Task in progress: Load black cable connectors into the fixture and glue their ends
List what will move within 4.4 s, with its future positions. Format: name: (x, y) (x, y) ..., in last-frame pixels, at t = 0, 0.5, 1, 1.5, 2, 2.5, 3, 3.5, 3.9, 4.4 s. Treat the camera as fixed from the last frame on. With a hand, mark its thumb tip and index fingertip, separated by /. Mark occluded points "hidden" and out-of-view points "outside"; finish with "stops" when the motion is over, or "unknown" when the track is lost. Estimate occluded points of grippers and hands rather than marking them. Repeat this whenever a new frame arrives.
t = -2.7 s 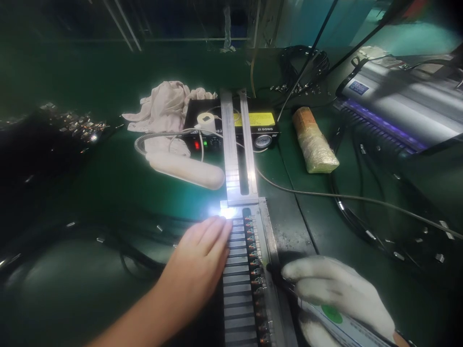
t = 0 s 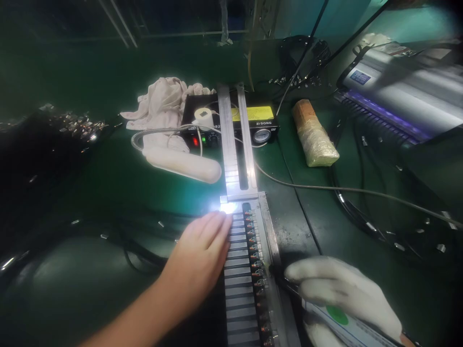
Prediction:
black glue syringe with white and green label: (326, 312) (326, 311) (337, 321) (329, 323) (331, 327) (331, 327) (333, 326) (334, 338) (335, 343) (337, 346)
right hand: (310, 300)/(298, 304) (306, 294)/(297, 299) (312, 300)/(304, 304) (309, 306)/(300, 310) (316, 310)/(304, 317) (314, 310)/(303, 317) (315, 316)/(305, 319) (319, 322)/(304, 323) (318, 329)/(302, 324) (323, 328)/(309, 328)

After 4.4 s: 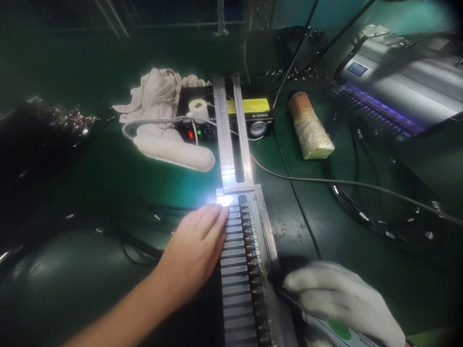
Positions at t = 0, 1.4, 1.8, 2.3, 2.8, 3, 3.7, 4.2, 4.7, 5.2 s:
black glue syringe with white and green label: (326, 325) (328, 336) (331, 342) (333, 343) (329, 337) outside outside outside outside outside
right hand: (312, 309)/(300, 311) (312, 323)/(299, 321) (312, 321)/(302, 326) (315, 331)/(303, 327) (315, 333)/(299, 318) (321, 340)/(309, 330) (308, 339)/(305, 342) outside/(305, 343) outside/(306, 342) outside

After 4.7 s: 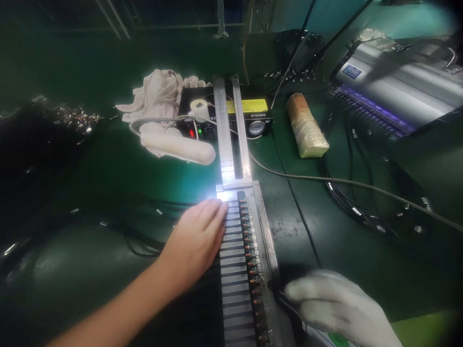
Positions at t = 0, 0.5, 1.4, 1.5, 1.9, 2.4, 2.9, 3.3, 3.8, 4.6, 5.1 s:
black glue syringe with white and green label: (323, 334) (332, 346) outside outside outside outside outside outside outside outside outside
right hand: (304, 326)/(299, 323) (316, 345)/(307, 331) outside/(300, 334) outside/(300, 333) outside/(303, 338) outside/(299, 334) outside outside/(306, 346) outside outside unknown

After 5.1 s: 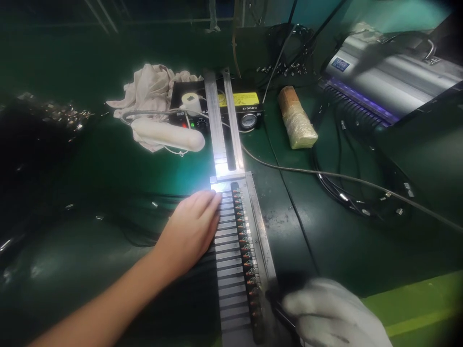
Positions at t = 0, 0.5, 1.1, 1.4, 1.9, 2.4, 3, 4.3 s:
black glue syringe with white and green label: (310, 334) (309, 341) (307, 341) (310, 340) (318, 345) outside outside outside

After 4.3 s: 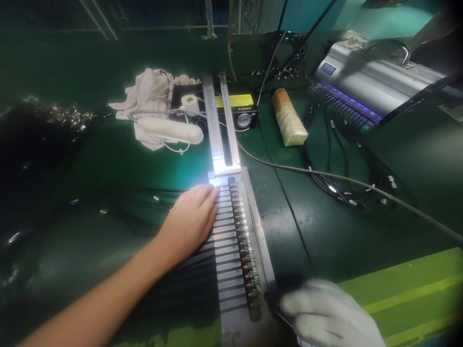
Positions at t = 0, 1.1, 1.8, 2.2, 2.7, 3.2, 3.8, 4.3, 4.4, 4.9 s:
black glue syringe with white and green label: (300, 336) (302, 337) (306, 344) outside outside outside outside outside outside outside
right hand: (304, 337)/(294, 334) (307, 341)/(302, 336) outside/(297, 335) outside/(304, 345) outside outside outside/(303, 344) unknown

